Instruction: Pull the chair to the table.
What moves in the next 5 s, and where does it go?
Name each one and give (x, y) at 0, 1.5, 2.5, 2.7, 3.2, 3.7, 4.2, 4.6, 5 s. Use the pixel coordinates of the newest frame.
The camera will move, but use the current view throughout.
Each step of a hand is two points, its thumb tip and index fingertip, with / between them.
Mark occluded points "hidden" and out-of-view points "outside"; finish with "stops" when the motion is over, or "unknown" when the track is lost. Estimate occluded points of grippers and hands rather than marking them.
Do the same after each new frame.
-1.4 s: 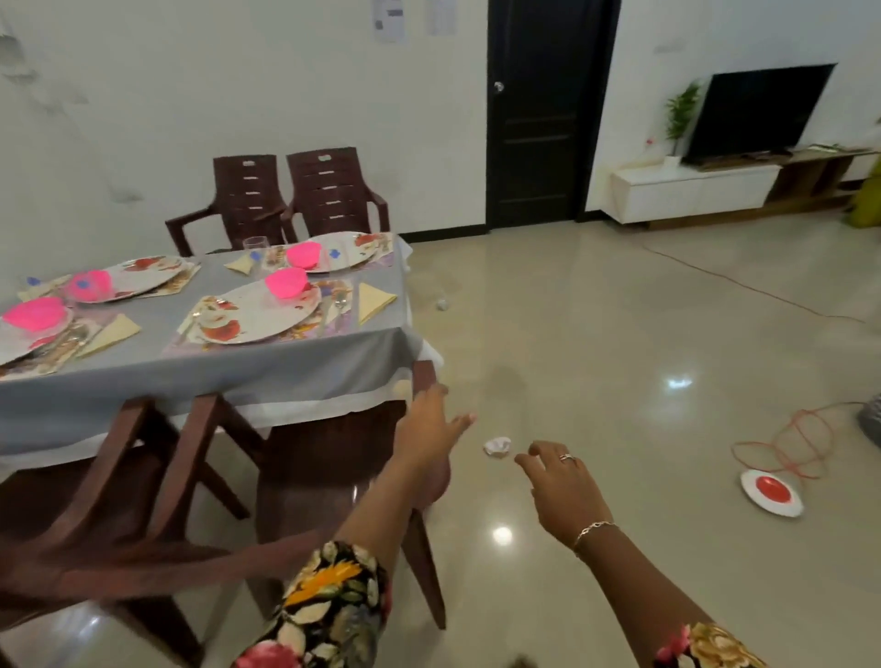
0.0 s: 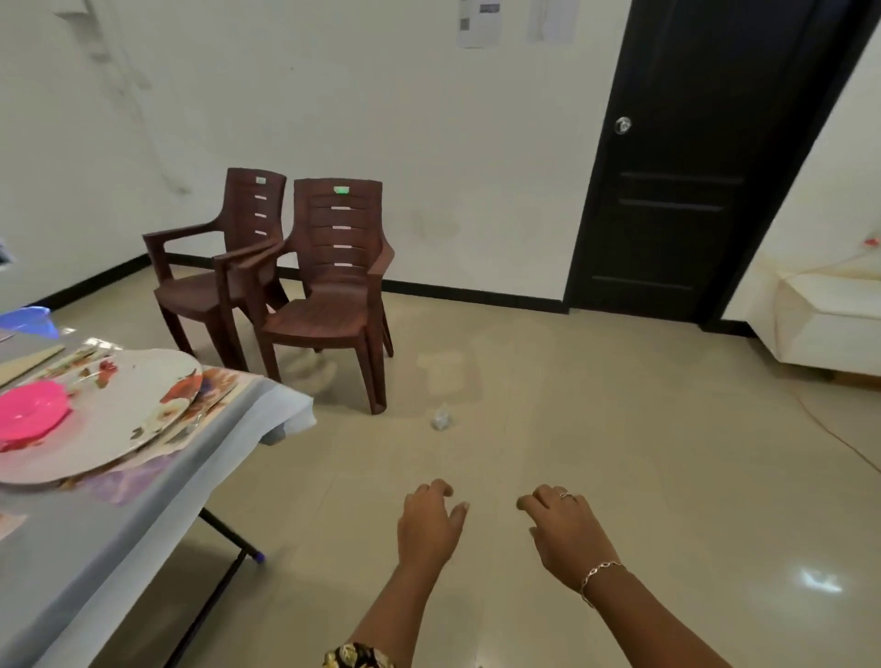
maroon plastic armchair: (330, 292) (330, 292) (330, 292) (330, 292) (336, 289) (332, 293) (332, 294) (324, 299) (314, 309)
left hand: (465, 498)/(451, 489) (456, 203)/(451, 207) (392, 168)/(392, 166) (374, 174)/(374, 170) (353, 186)/(351, 184) (352, 187)/(350, 189) (356, 189)/(357, 191) (355, 196)/(355, 200) (347, 202)/(349, 205)
right hand: (547, 572)/(523, 534) (489, 223)/(482, 215) (422, 182)/(417, 181) (397, 180)/(392, 178) (341, 179)/(336, 177) (336, 190)/(334, 188) (324, 195)/(326, 191) (323, 191)/(324, 196) (314, 205)/(316, 200)

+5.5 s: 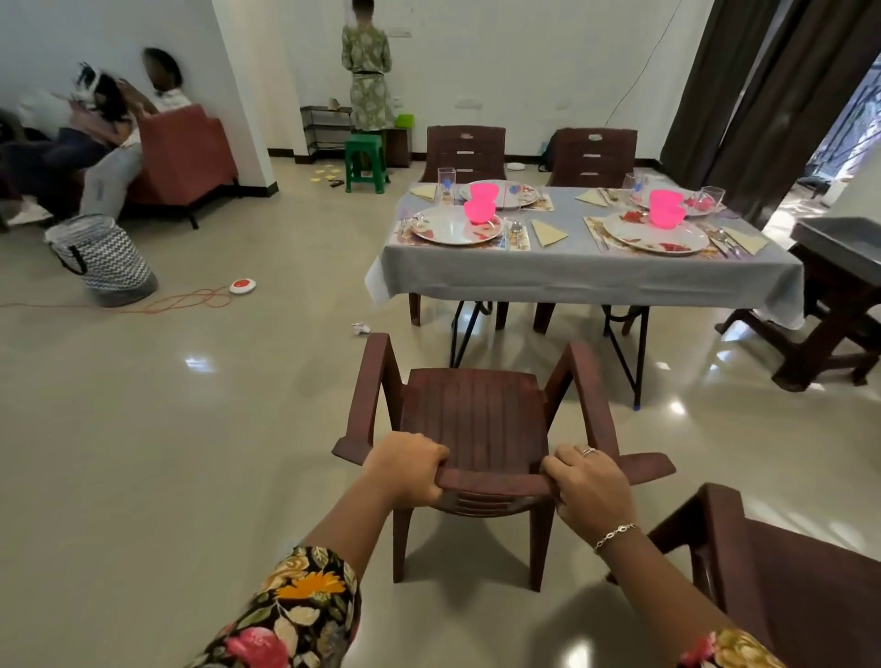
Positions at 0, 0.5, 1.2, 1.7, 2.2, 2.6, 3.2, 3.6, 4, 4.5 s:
maroon plastic armchair: (476, 441) (475, 401) (476, 373) (477, 370) (477, 366) (459, 369) stops
maroon plastic armchair: (798, 599) (798, 599) (798, 599) (798, 599) (798, 599) (798, 599) (798, 599) (798, 599) outside outside
left hand: (444, 479)/(435, 472) (436, 392)/(431, 385) (443, 339)/(449, 320) (443, 333)/(447, 317) (474, 375)/(463, 330) (678, 514)/(657, 455) outside unknown
right hand: (569, 502)/(554, 485) (533, 415)/(516, 397) (519, 356)/(510, 341) (518, 346)/(508, 333) (525, 380)/(524, 342) (671, 531)/(676, 473) outside unknown

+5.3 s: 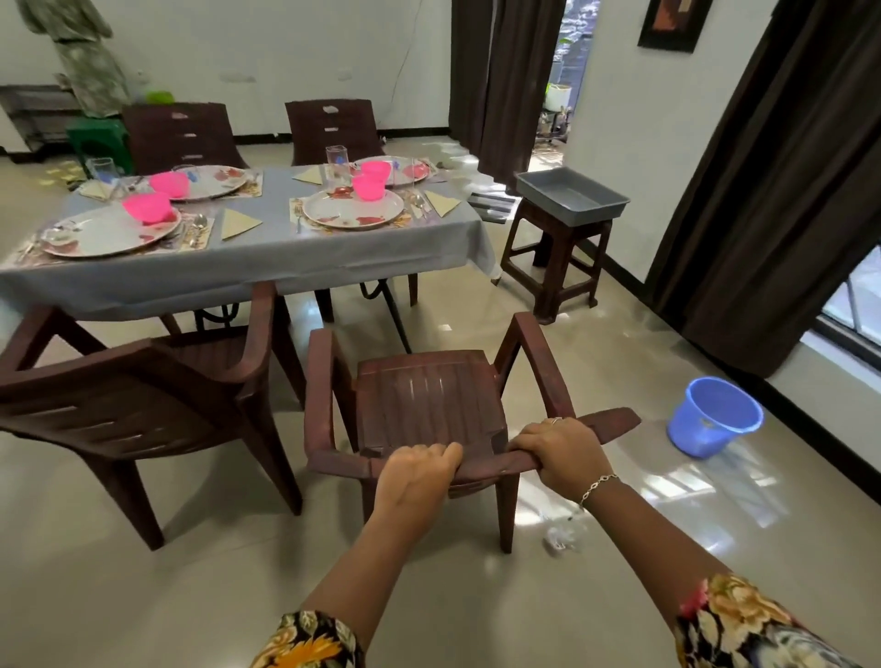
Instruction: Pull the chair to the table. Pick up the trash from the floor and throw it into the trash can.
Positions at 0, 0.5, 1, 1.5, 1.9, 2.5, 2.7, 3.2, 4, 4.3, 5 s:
maroon plastic armchair: (432, 427) (422, 370) (418, 336) (419, 331) (424, 330) (433, 337) stops
crumpled white wrapper: (562, 537) (562, 537) (562, 537) (562, 537) (562, 537) (562, 537) (562, 537) (562, 537) (562, 537) (566, 533) (687, 414)
left hand: (431, 513)/(444, 487) (432, 362)/(442, 353) (434, 311)/(442, 304) (431, 338)/(438, 322) (432, 309)/(436, 301) (482, 399)/(455, 355) (551, 514)/(503, 460) (630, 482)/(594, 454) (561, 542)/(544, 529) (556, 543)/(553, 533) (663, 419)/(668, 414)
right hand: (532, 472)/(512, 461) (511, 373)/(494, 366) (488, 311)/(478, 311) (492, 320)/(483, 311) (501, 323)/(487, 312) (559, 418)/(530, 383) (624, 501)/(583, 449) (715, 466)/(690, 451) (571, 533)/(577, 515) (560, 543)/(560, 530) (685, 418)/(682, 422)

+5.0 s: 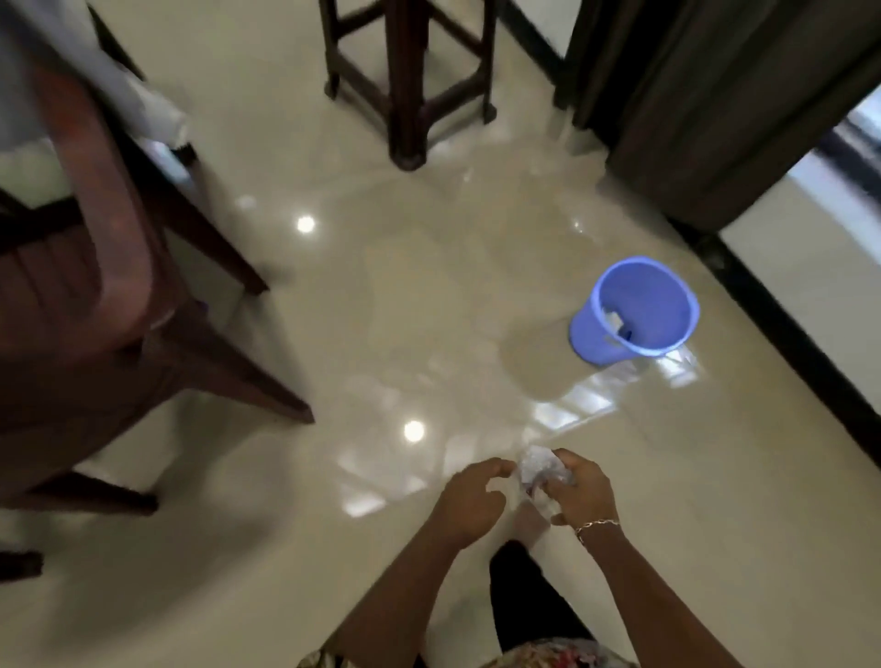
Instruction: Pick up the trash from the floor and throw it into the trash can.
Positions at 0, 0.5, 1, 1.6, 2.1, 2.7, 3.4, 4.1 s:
crumpled white wrapper: (541, 470) (718, 313) (654, 272) (678, 226) hidden hidden hidden hidden
left hand: (490, 494)/(510, 460) (643, 314)/(634, 304) (623, 252)/(618, 252) (654, 215)/(645, 210) (579, 382)/(532, 360) outside unknown
right hand: (538, 475)/(534, 472) (708, 339)/(714, 317) (642, 285)/(673, 282) (709, 246)/(716, 227) (641, 341)/(611, 297) outside unknown

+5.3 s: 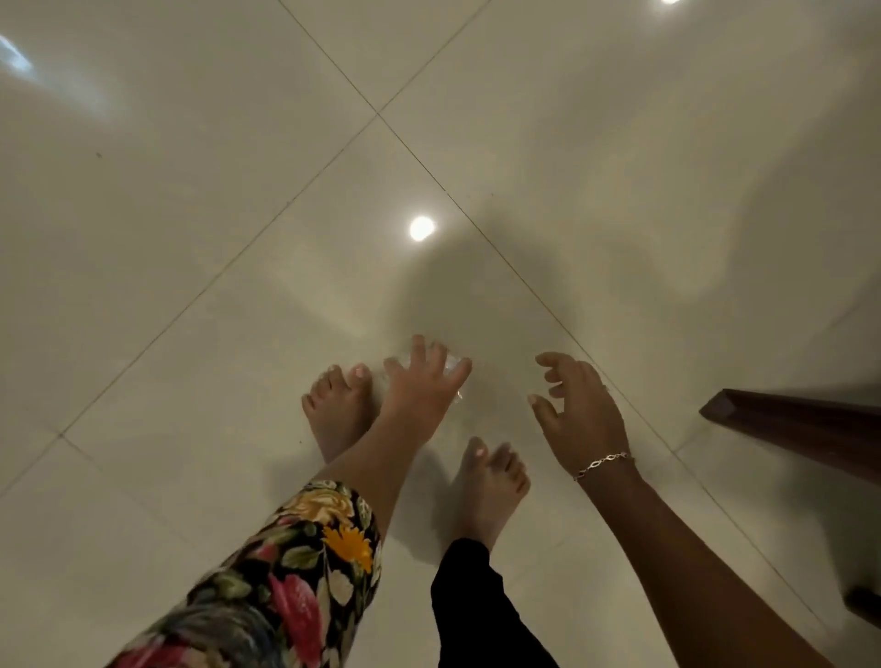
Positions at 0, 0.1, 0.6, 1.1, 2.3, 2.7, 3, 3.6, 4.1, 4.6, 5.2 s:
crumpled clear plastic: (438, 369) (439, 366) hidden hidden outside hidden hidden hidden hidden hidden hidden
left hand: (432, 406)/(463, 355) (424, 389)/(449, 345) unknown
right hand: (532, 399)/(533, 360) (546, 414)/(545, 372) unknown

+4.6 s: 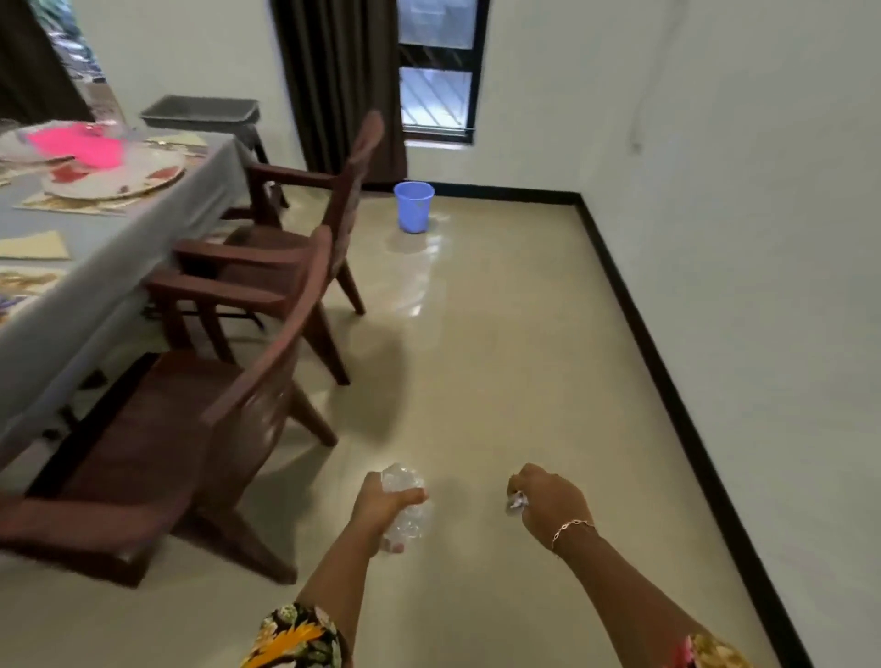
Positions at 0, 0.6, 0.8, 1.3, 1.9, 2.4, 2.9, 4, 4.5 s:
crumpled clear plastic: (403, 503) (465, 281) (462, 232) (455, 154) (419, 109) (406, 107) (403, 144) (405, 118) hidden
crumpled white paper ball: (516, 501) (534, 295) (523, 243) (499, 172) (456, 125) (434, 130) (420, 158) hidden hidden
left hand: (428, 495)/(402, 477) (478, 285)/(449, 279) (474, 237)/(448, 233) (463, 167)/(445, 164) (427, 122)/(413, 121) (414, 116)/(400, 122) (412, 146)/(399, 154) (378, 106)/(362, 109) (294, 107)/(278, 113)
right hand: (517, 494)/(506, 495) (540, 287)/(529, 289) (532, 237)/(519, 239) (507, 167)/(497, 169) (460, 123)/(453, 123) (439, 130)/(433, 129) (423, 158)/(421, 157) (391, 109)/(382, 109) (308, 110)/(296, 111)

